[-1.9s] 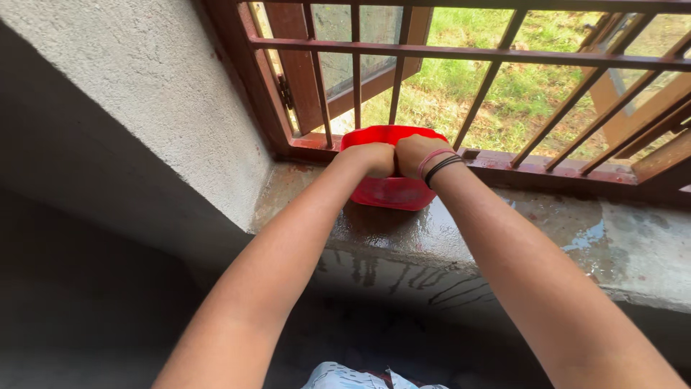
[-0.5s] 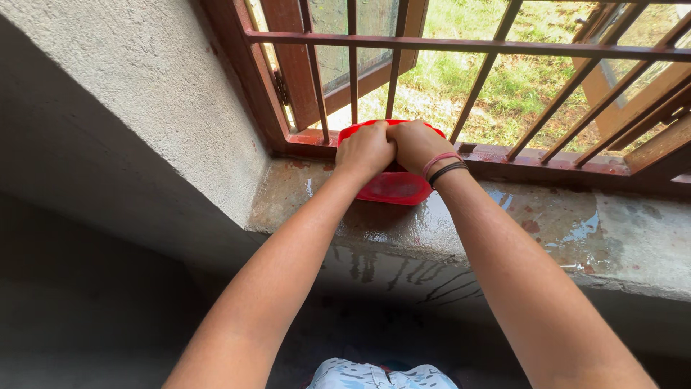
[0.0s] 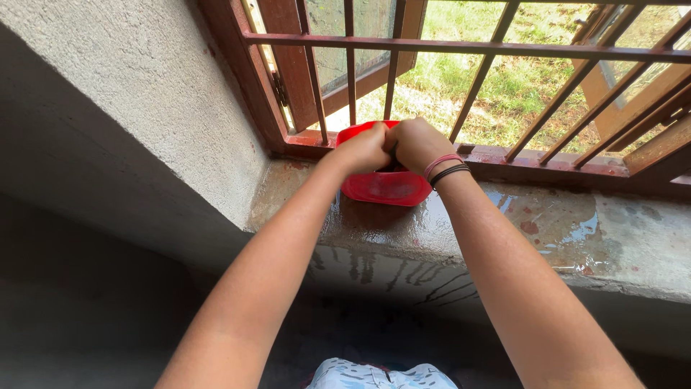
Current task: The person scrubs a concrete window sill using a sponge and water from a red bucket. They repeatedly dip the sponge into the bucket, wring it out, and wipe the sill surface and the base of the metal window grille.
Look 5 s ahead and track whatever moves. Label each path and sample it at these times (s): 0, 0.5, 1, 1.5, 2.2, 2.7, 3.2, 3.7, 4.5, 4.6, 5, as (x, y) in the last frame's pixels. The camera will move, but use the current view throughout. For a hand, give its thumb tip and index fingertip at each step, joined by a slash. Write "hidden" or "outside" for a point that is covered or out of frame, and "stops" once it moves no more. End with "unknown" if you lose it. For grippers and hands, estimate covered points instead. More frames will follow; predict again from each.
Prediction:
dark multicolored cleaning rag: (392, 163) (392, 168) (397, 141) (396, 139) (570, 169) (585, 208) (575, 203) (578, 219) (502, 234) (507, 237) (563, 253)
left hand: (394, 159)/(390, 143) (388, 158)/(388, 148) (400, 143)/(399, 134) (385, 145)/(398, 122) (540, 182)/(578, 151) (561, 213)/(571, 185) (557, 198)/(564, 193) (563, 216)/(568, 214) (492, 232)/(496, 227) (497, 234)/(500, 232) (548, 258)/(554, 253)
right hand: (396, 149)/(384, 149) (394, 162)/(391, 159) (414, 131)/(398, 128) (400, 150)/(387, 139) (574, 181)/(568, 172) (587, 216)/(595, 185) (589, 205)/(580, 194) (596, 222)/(578, 213) (511, 246)/(506, 230) (519, 242)/(509, 228) (572, 264)/(566, 252)

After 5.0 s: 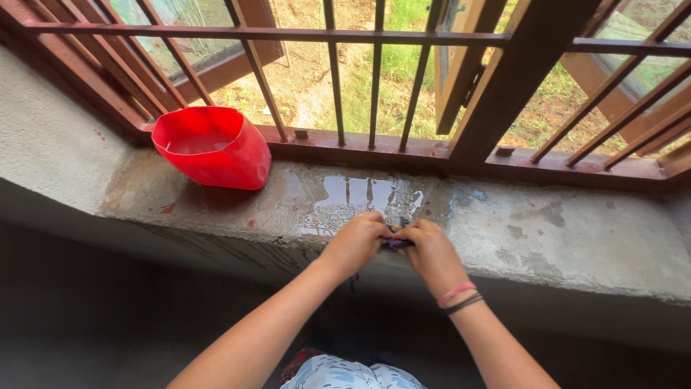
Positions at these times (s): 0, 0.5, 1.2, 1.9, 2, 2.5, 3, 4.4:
dark multicolored cleaning rag: (395, 238) (456, 242) (454, 214) (403, 221) (386, 191) (366, 208) (341, 254) (362, 190)
left hand: (382, 242)/(390, 238) (437, 236)/(441, 237) (432, 215)/(445, 212) (383, 221)/(395, 217) (366, 192)/(378, 190) (355, 207)/(355, 204) (328, 260)/(327, 256) (354, 183)/(357, 181)
right hand: (401, 248)/(396, 237) (464, 246)/(457, 234) (467, 217)/(455, 210) (420, 226)/(405, 213) (401, 197)/(389, 184) (379, 212)/(366, 202) (359, 264)/(343, 249) (368, 194)/(367, 184)

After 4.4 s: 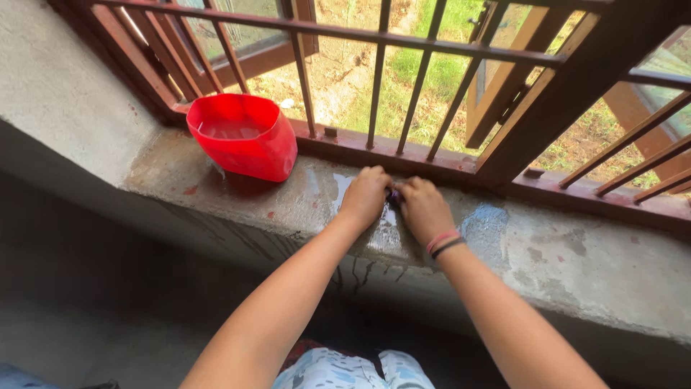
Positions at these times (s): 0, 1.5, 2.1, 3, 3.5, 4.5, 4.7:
dark multicolored cleaning rag: (393, 197) (464, 245) (504, 242) (423, 263) (332, 233) (292, 144) (296, 147)
left hand: (385, 189)/(388, 187) (445, 245)/(450, 236) (486, 233)/(490, 235) (398, 255)/(421, 258) (311, 221)/(330, 223) (271, 143)/(281, 142) (273, 142)/(286, 142)
right hand: (399, 202)/(399, 191) (476, 246)/(462, 235) (520, 244)/(505, 233) (440, 277)/(429, 261) (348, 242)/(336, 228) (298, 145)/(304, 144) (306, 147)/(311, 149)

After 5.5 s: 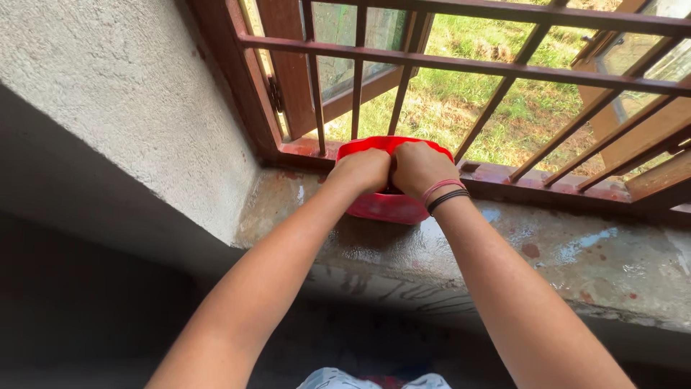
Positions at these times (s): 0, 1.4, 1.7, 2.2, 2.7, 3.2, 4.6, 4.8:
dark multicolored cleaning rag: (392, 178) (390, 186) (390, 187) (388, 187) (374, 160) (382, 176) (383, 177) (386, 170)
left hand: (381, 179)/(386, 174) (384, 187)/(390, 179) (378, 189)/(390, 182) (382, 186)/(383, 181) (369, 157)/(378, 144) (376, 177)/(377, 169) (372, 177)/(372, 173) (378, 176)/(376, 171)
right hand: (398, 173)/(399, 169) (401, 176)/(403, 170) (402, 176)/(403, 170) (397, 182)/(402, 177) (382, 178)/(388, 159) (379, 181)/(381, 176) (387, 181)/(388, 177) (383, 177)/(392, 176)

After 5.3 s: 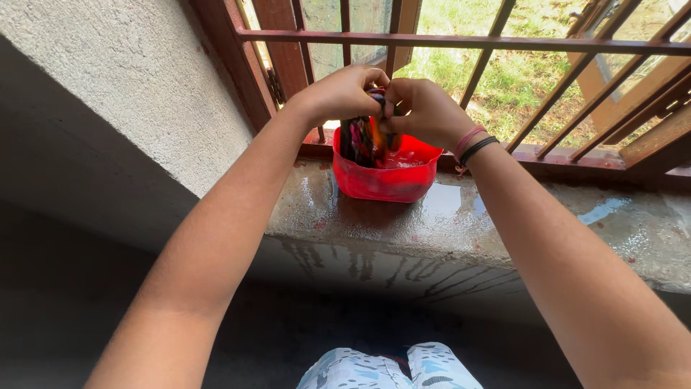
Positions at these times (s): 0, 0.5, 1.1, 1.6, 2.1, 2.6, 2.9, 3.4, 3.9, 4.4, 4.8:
dark multicolored cleaning rag: (368, 130) (382, 157) (376, 159) (382, 159) (381, 161) (369, 142) (370, 121) (372, 163) (390, 147) (385, 111) (379, 157)
left hand: (378, 115)/(390, 98) (373, 165)/(377, 157) (360, 158)/(370, 155) (366, 163)/(371, 156) (366, 169)/(365, 166) (368, 146)/(370, 140) (353, 130)/(361, 113) (358, 165)/(362, 161) (379, 171)/(384, 150) (377, 140)/(376, 131) (364, 165)/(370, 159)
right hand: (383, 128)/(391, 118) (387, 165)/(380, 160) (389, 157)/(389, 157) (381, 165)/(387, 146) (378, 167)/(388, 167) (375, 164)/(375, 160) (385, 138)/(379, 106) (393, 164)/(383, 167) (393, 136)/(376, 142) (405, 101)/(389, 90) (382, 162)/(394, 159)

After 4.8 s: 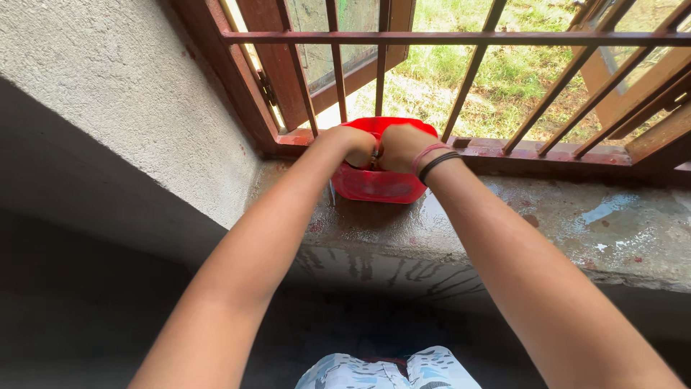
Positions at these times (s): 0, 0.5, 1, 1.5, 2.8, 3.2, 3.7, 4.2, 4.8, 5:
dark multicolored cleaning rag: (376, 158) (376, 140) (388, 113) (370, 126) (600, 208) outside (650, 210) outside (625, 232) outside
left hand: (361, 166)/(367, 160) (365, 135)/(371, 125) (363, 100)/(361, 100) (370, 127)/(367, 124) (580, 213)/(585, 192) (578, 218)/(590, 190) (581, 228)/(588, 197) (580, 228)/(583, 192) (583, 203)/(568, 194) (583, 217)/(573, 195)
right hand: (379, 162)/(390, 159) (370, 166)/(365, 145) (390, 115)/(376, 93) (364, 141)/(357, 108) (617, 216)/(609, 198) outside (659, 218)/(650, 192) outside (634, 245)/(630, 228) outside

